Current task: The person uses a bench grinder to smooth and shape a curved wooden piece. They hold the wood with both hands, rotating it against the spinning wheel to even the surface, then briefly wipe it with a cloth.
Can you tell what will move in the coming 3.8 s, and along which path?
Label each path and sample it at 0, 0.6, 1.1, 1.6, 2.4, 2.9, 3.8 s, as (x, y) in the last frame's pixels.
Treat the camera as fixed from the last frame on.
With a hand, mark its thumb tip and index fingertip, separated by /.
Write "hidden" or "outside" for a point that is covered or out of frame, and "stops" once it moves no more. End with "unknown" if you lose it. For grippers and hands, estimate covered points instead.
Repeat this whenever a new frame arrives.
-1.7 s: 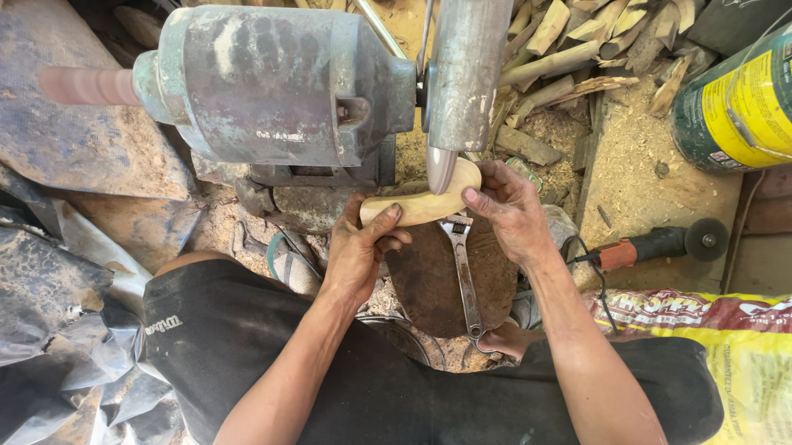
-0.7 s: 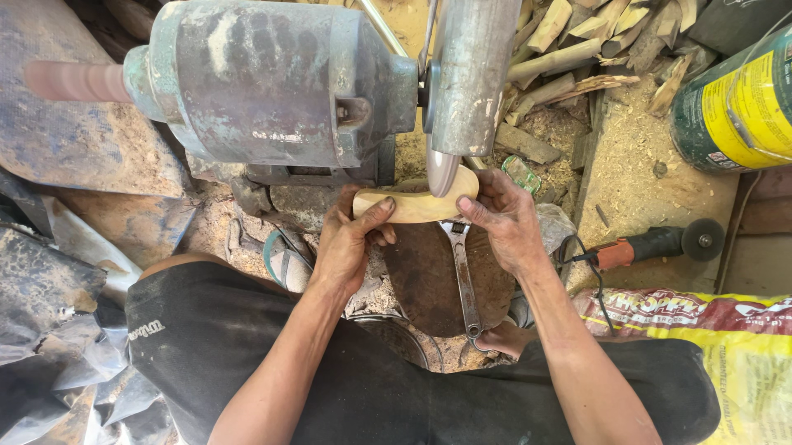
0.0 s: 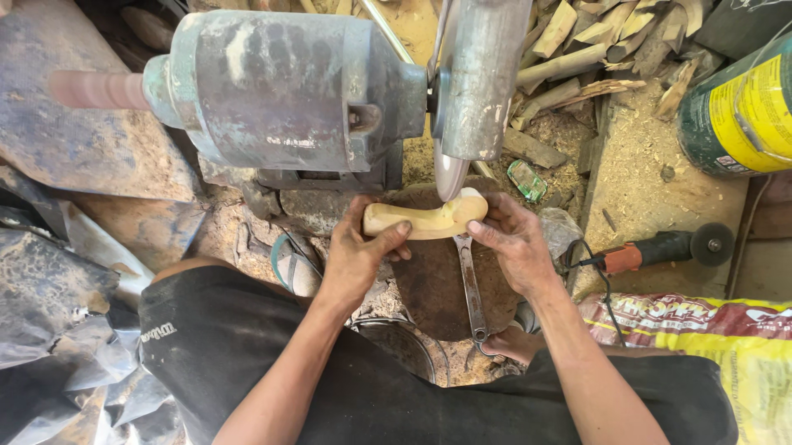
left hand: (407, 223)/(394, 210) (404, 210)/(392, 196) (396, 206)/(386, 192) (419, 228)/(400, 206) (401, 207)/(387, 189) (415, 230)/(395, 202) (403, 208)/(389, 193)
right hand: (470, 227)/(468, 201) (474, 207)/(472, 176) (468, 213)/(468, 183) (470, 236)/(469, 205) (470, 221)/(471, 188) (468, 239)/(468, 209) (471, 220)/(468, 186)

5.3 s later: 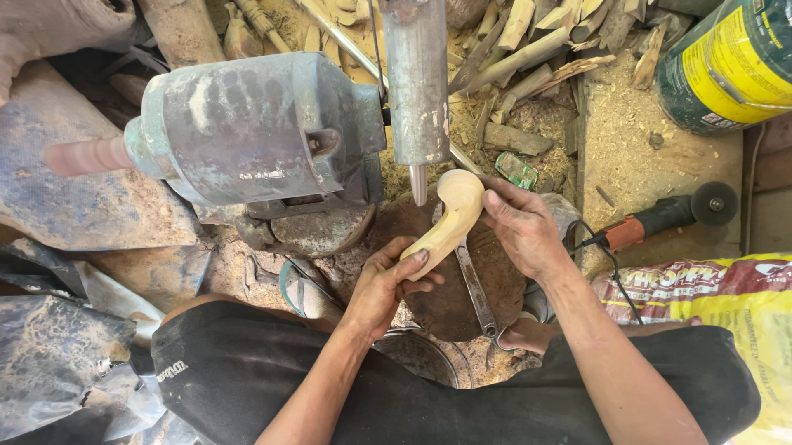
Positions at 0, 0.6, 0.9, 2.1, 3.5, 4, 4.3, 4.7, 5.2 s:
curved pale wooden handle: (452, 226) (457, 224) (481, 227) (471, 228) (440, 227) (443, 226) (452, 225) (469, 212) (475, 206)
left hand: (422, 252)/(431, 245) (435, 257)/(442, 244) (459, 259)/(462, 242) (469, 271)/(455, 253) (421, 238)/(424, 238) (432, 244)/(432, 237) (445, 246)/(452, 239) (485, 236)/(477, 220) (497, 228)/(492, 214)
right hand: (492, 196)/(472, 180) (508, 193)/(485, 181) (533, 173)/(499, 171) (503, 199)/(491, 175) (461, 214)/(459, 194) (461, 208)/(455, 183) (460, 198)/(452, 175) (460, 181)/(451, 168) (460, 176)/(453, 161)

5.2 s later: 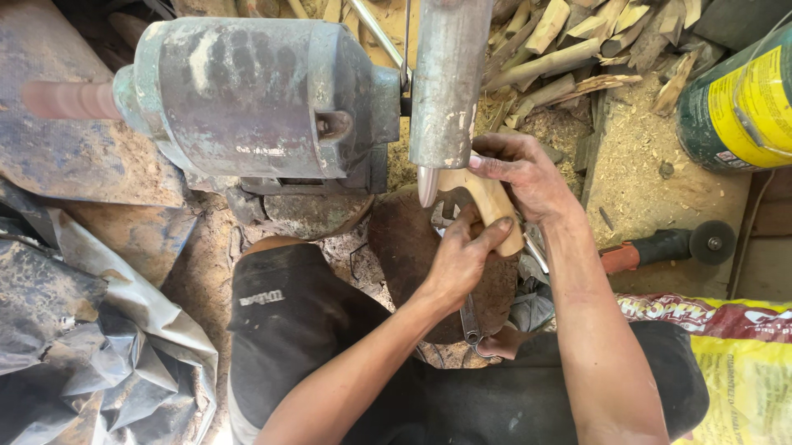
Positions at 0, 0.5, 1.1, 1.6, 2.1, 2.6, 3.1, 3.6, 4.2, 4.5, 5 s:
curved pale wooden handle: (484, 198) (464, 212) (450, 207) (447, 207) (440, 204) (444, 206) (453, 210) (471, 210) (477, 200) stops
left hand: (505, 224)/(499, 207) (455, 243)/(449, 221) (433, 240)/(422, 216) (422, 214)/(404, 202) (412, 208)/(408, 203) (416, 214)/(402, 203) (437, 228)/(431, 227) (463, 235)/(461, 233) (482, 226)/(481, 229) (489, 235)/(483, 228) (496, 238)/(497, 230)
right hand: (473, 165)/(466, 149) (477, 178)/(475, 162) (492, 200)/(485, 170) (487, 197)/(481, 177) (477, 198)/(474, 178) (478, 196)/(475, 177) (480, 185)/(473, 164) (484, 178)/(478, 158) (468, 164)/(457, 148) (473, 177)/(464, 154) (476, 182)/(470, 161)

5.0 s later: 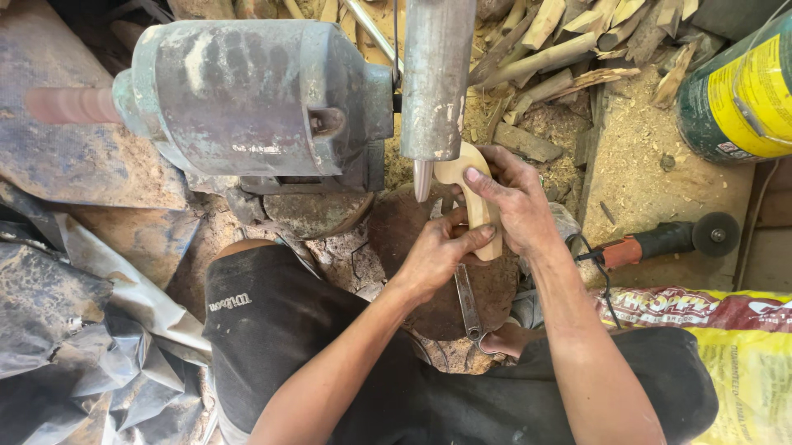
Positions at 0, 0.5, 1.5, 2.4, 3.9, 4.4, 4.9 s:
curved pale wooden handle: (475, 193) (461, 209) (494, 184) (497, 192) (446, 209) stops
left hand: (489, 230)/(491, 222) (460, 239)/(467, 236) (522, 203)/(522, 197) (516, 223)/(512, 210) (426, 233)/(420, 220) (428, 237)/(417, 223) (436, 234)/(414, 212)
right hand: (468, 173)/(463, 153) (461, 175)/(464, 163) (466, 176)/(454, 140) (475, 179)/(462, 143) (468, 192)/(464, 173) (461, 191)/(458, 172) (463, 184)/(459, 161)

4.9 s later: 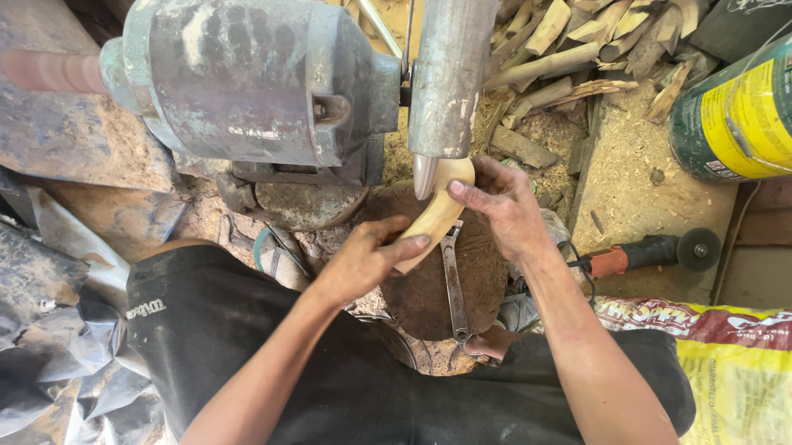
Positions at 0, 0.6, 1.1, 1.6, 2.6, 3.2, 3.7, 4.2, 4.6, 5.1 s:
curved pale wooden handle: (439, 215) (450, 212) (476, 202) (496, 195) (490, 185) (465, 225) (477, 208) (491, 188) (494, 175) (475, 151)
left hand: (426, 240)/(405, 217) (445, 244)/(429, 226) (491, 230)/(487, 229) (540, 223)/(537, 218) (548, 197)/(551, 194) (459, 250)/(457, 225) (448, 251)/(450, 231) (456, 216)/(461, 206) (458, 208)/(461, 204) (459, 209)/(461, 201)
right hand: (455, 192)/(452, 170) (453, 190)/(450, 167) (460, 180)/(451, 157) (476, 192)/(467, 165) (475, 181)/(472, 166) (490, 228)/(490, 192) (475, 222)/(465, 209) (482, 196)/(475, 187) (482, 185)/(477, 174) (468, 169)/(456, 152)

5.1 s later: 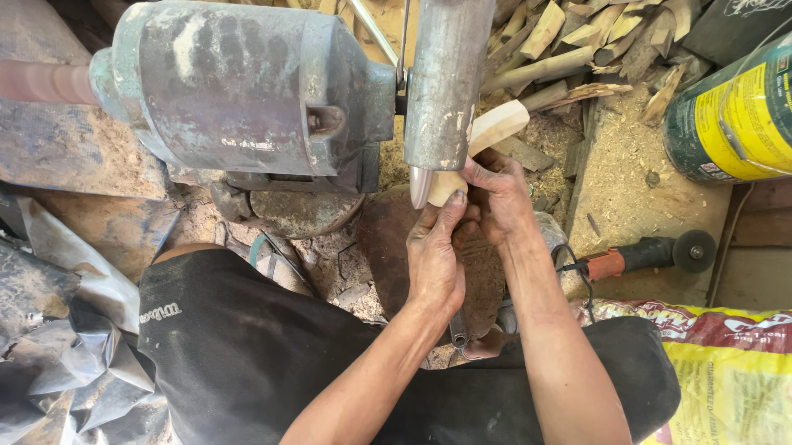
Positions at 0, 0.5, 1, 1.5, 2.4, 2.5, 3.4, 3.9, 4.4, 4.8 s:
curved pale wooden handle: (473, 143) (454, 160) (440, 177) (458, 161) (496, 160) (496, 160) (456, 165) (445, 184) (464, 169) (454, 178)
left hand: (458, 201)/(460, 193) (459, 202)/(459, 197) (462, 202)/(465, 200) (461, 201)/(462, 197) (453, 195)/(456, 201) (453, 196)/(455, 203) (460, 200)/(466, 202) (468, 211)/(474, 214) (479, 231)/(479, 224) (470, 226)/(477, 223)
right hand: (466, 160)/(454, 146) (450, 158)/(440, 151) (445, 161)/(436, 151) (457, 158)/(446, 151) (485, 168)/(476, 164) (486, 167)/(476, 164) (458, 152)/(443, 143) (446, 165)/(431, 156) (479, 187)/(455, 169) (467, 193)/(446, 171)

